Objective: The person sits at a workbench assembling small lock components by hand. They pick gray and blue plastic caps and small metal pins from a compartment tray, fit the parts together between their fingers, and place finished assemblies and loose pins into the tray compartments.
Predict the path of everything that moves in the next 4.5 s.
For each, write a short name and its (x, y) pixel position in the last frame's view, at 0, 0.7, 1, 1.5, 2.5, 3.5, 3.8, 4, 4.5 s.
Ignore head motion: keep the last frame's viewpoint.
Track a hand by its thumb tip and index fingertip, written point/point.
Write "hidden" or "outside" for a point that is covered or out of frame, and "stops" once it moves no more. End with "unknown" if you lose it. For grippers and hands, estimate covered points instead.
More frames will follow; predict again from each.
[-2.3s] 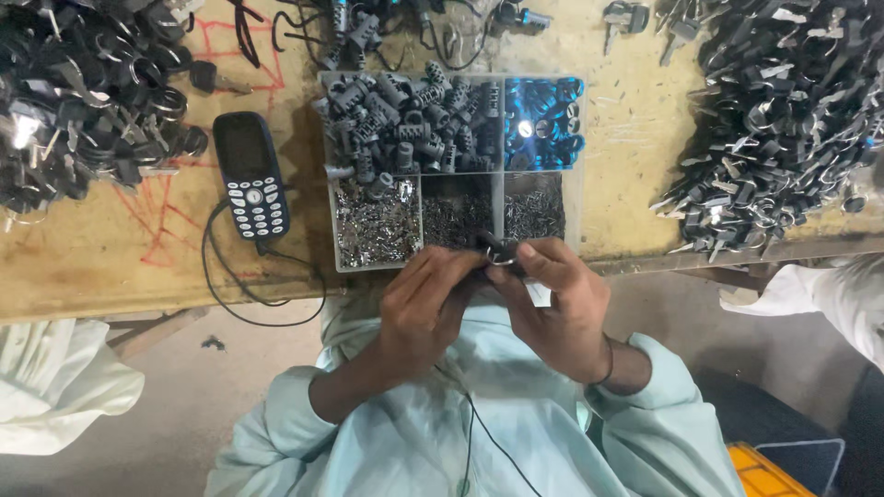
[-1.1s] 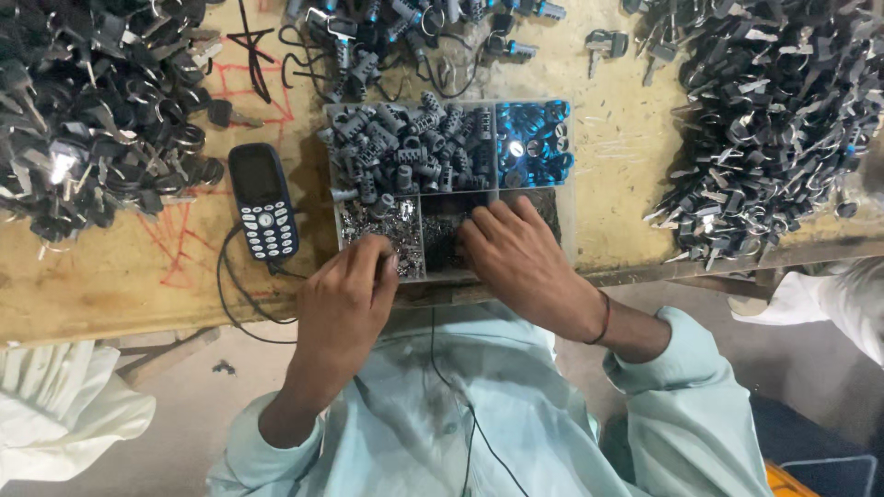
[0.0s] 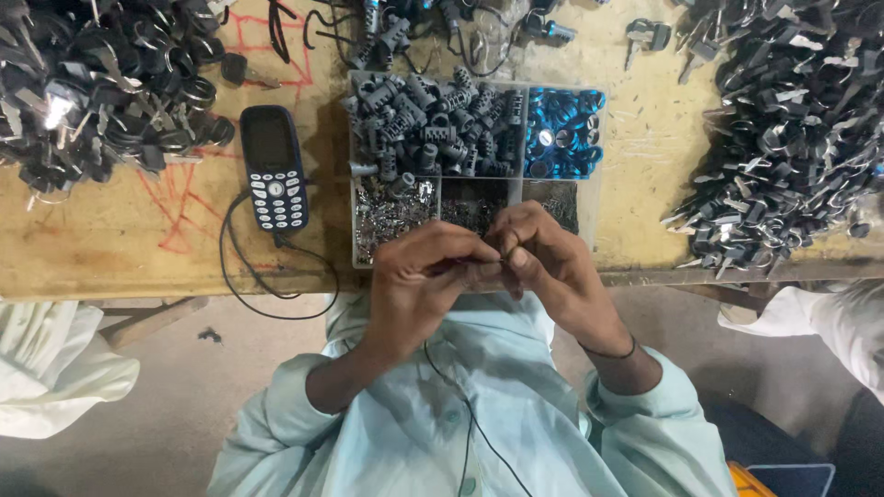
gray lock cylinder: hidden hidden hidden hidden hidden (527, 245) (537, 264) (528, 262) hidden
left hand: (483, 263)/(485, 250) (524, 250)/(524, 233) (536, 244)/(537, 232) (520, 251)/(522, 243) (522, 270)/(523, 259) (504, 266)/(510, 261) (516, 277)/(510, 273) (515, 276)/(506, 273) (522, 265)/(516, 245)
right hand: (517, 253)/(504, 256) (549, 245)/(554, 236) (559, 229)/(558, 198) (597, 215)/(604, 205) (539, 271)/(549, 257) (543, 253)/(528, 220) (544, 259)/(536, 240) (548, 266)/(524, 242) (538, 262)/(542, 226)

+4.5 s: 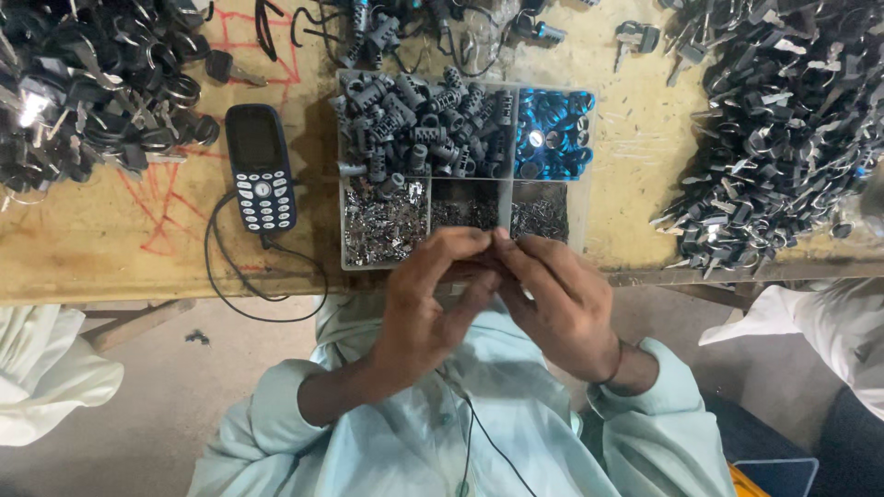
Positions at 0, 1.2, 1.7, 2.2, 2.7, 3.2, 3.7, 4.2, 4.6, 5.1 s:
pair of black-headed keys: (634, 37) (634, 37) (634, 37) (634, 37) (634, 37) (677, 63) (743, 111) (514, 243) (512, 261) (576, 235)
gray lock cylinder: hidden (495, 254) (494, 266) (493, 278) (471, 236) (481, 237) (477, 244) (480, 249) (524, 232) (581, 211)
blue lock cap: hidden (510, 253) (525, 254) (497, 278) (480, 233) (489, 236) (485, 243) (487, 249) (531, 233) (588, 212)
left hand: (484, 270)/(478, 251) (466, 279)/(492, 257) (474, 285)/(487, 266) (475, 299)/(491, 274) (477, 247)/(479, 224) (478, 247)/(488, 221) (472, 250)/(487, 227) (476, 252)/(486, 231) (485, 276)/(512, 241) (471, 300)/(508, 249)
right hand: (499, 268)/(499, 234) (523, 274)/(512, 244) (537, 258)/(525, 240) (507, 283)/(507, 248) (636, 98)/(636, 91) (699, 61)/(696, 48) (748, 118)/(747, 111) (523, 240)/(521, 225) (538, 270)/(512, 224) (547, 288)/(505, 249)

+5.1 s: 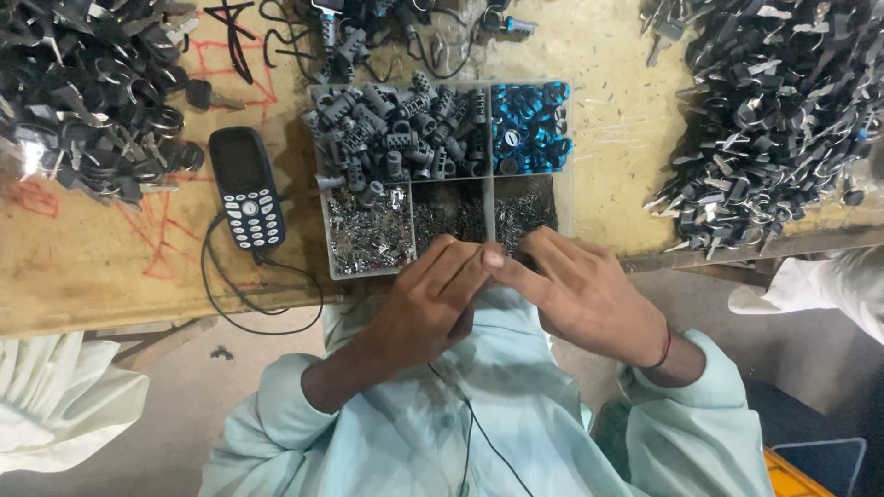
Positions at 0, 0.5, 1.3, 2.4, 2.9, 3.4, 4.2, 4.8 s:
pair of black-headed keys: (563, 228) (628, 196) (610, 187) stops
gray lock cylinder: (566, 203) (624, 176) (600, 148) stops
blue lock cap: (573, 204) (632, 177) (603, 159) stops
left hand: (466, 301)/(494, 248) (479, 283)/(465, 221) (395, 245)/(380, 241) (397, 252)/(396, 233) (458, 260)/(460, 246) (454, 264)/(453, 247) (461, 264)/(461, 257) (468, 261)/(466, 250)
right hand: (542, 284)/(490, 249) (608, 196)/(633, 131) (472, 232)/(479, 220) (488, 236)/(484, 241) (486, 250)/(475, 253) (479, 258)/(480, 250) (528, 240)/(530, 217) (538, 238)/(542, 232)

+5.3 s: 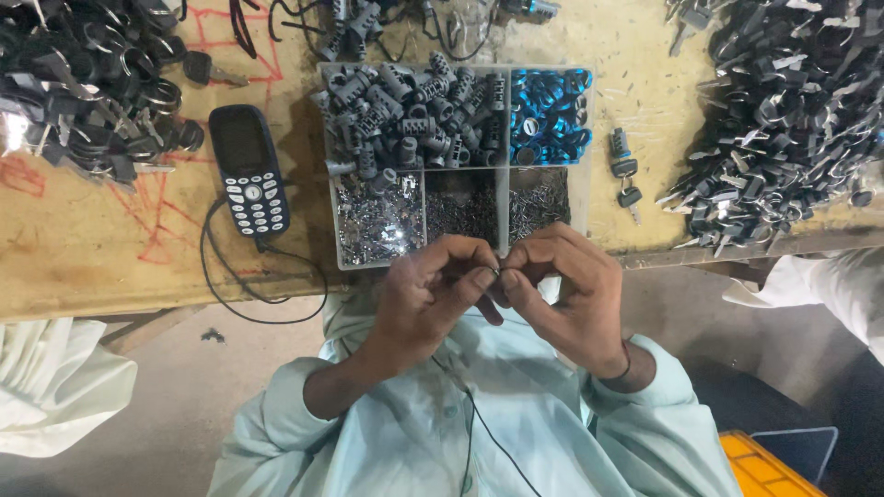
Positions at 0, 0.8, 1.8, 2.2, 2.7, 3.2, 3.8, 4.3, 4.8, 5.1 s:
gray lock cylinder: hidden hidden hidden (514, 97) (503, 230) (496, 252) hidden hidden (500, 252) (495, 263)
blue lock cap: hidden hidden hidden hidden hidden hidden hidden (551, 132) (511, 251) (501, 263)
left hand: (482, 274)/(489, 266) (472, 286)/(475, 281) (454, 280)/(459, 276) (457, 269)/(461, 267) (465, 259)/(470, 259) (480, 259)/(473, 259) (478, 256)/(469, 254) (485, 276)/(488, 260) (487, 282)/(492, 267) (485, 288)/(488, 265)
right hand: (507, 274)/(513, 263) (493, 285)/(495, 281) (586, 357)/(608, 378) (515, 117)/(518, 86) (506, 244)/(491, 208) (508, 250)/(500, 235) (515, 261)/(500, 240) (562, 143)/(559, 131) (531, 255)/(529, 247) (515, 265)/(523, 234)

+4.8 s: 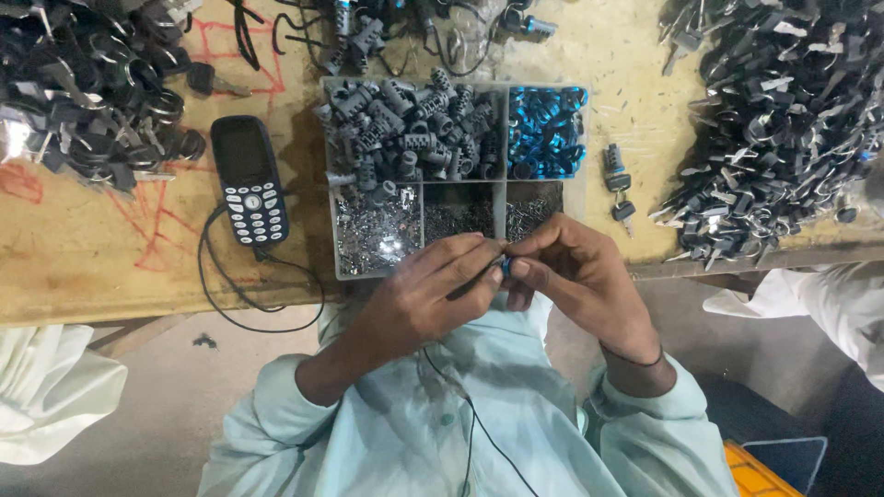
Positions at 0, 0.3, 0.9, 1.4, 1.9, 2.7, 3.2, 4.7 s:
pair of black-headed keys: (620, 197) (620, 197) (620, 197) (523, 249) (534, 328) hidden hidden hidden
gray lock cylinder: (613, 157) (613, 157) (613, 157) (473, 244) (504, 273) hidden hidden hidden
gray lock cylinder: (495, 265) (490, 275) (481, 280) (485, 280) (548, 352) hidden hidden hidden
blue lock cap: (615, 168) (615, 168) (615, 168) (485, 243) (503, 266) hidden hidden hidden
blue lock cap: (506, 264) (495, 275) (491, 281) (495, 281) hidden hidden hidden hidden
left hand: (481, 294)/(486, 280) (479, 300)/(483, 278) (485, 283)/(492, 262) (475, 284)/(487, 260) (491, 314)/(476, 306) (395, 250)/(381, 249) (437, 263)/(440, 245) (467, 288)/(467, 282)
right hand: (525, 268)/(522, 259) (509, 277)/(517, 247) (620, 226)/(642, 198) (510, 273)/(565, 252) (542, 381)/(504, 305) (462, 247)/(472, 233) (501, 240)/(498, 241) (508, 270)/(513, 251)

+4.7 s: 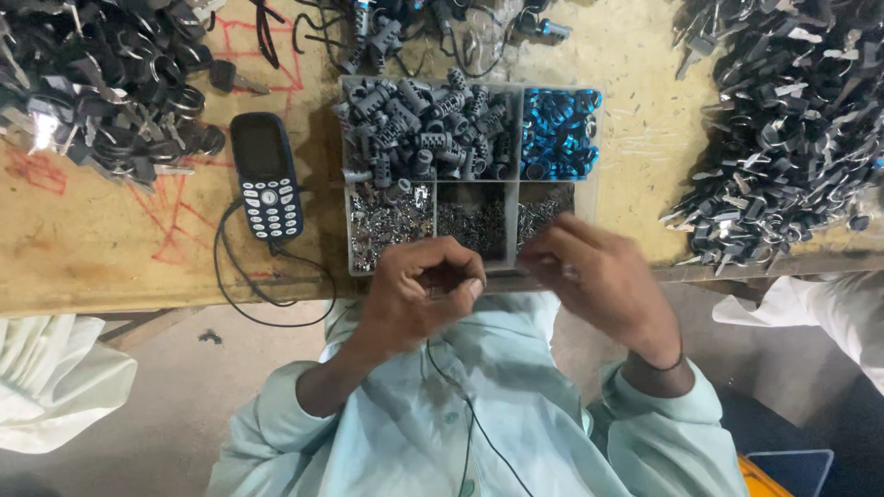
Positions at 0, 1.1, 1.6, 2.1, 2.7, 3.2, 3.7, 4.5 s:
gray lock cylinder: hidden hidden hidden hidden (501, 124) (512, 265) (491, 265) hidden
heap of assembled locks with keys: (439, 23) (439, 23) (439, 23) (439, 23) (439, 23) (439, 23) (439, 23) outside
left hand: (476, 287)/(476, 281) (495, 273)/(499, 266) (491, 279)/(493, 270) (482, 287)/(488, 279) (482, 282)/(486, 279) (494, 275)/(488, 272) (486, 266)/(477, 264) (484, 266)/(482, 249)
right hand: (517, 270)/(522, 252) (504, 283)/(516, 271) (513, 285)/(523, 275) (502, 288)/(502, 283) (518, 139)/(525, 118) (520, 267)/(508, 243) (534, 284)/(504, 248) (491, 29)/(476, 24)

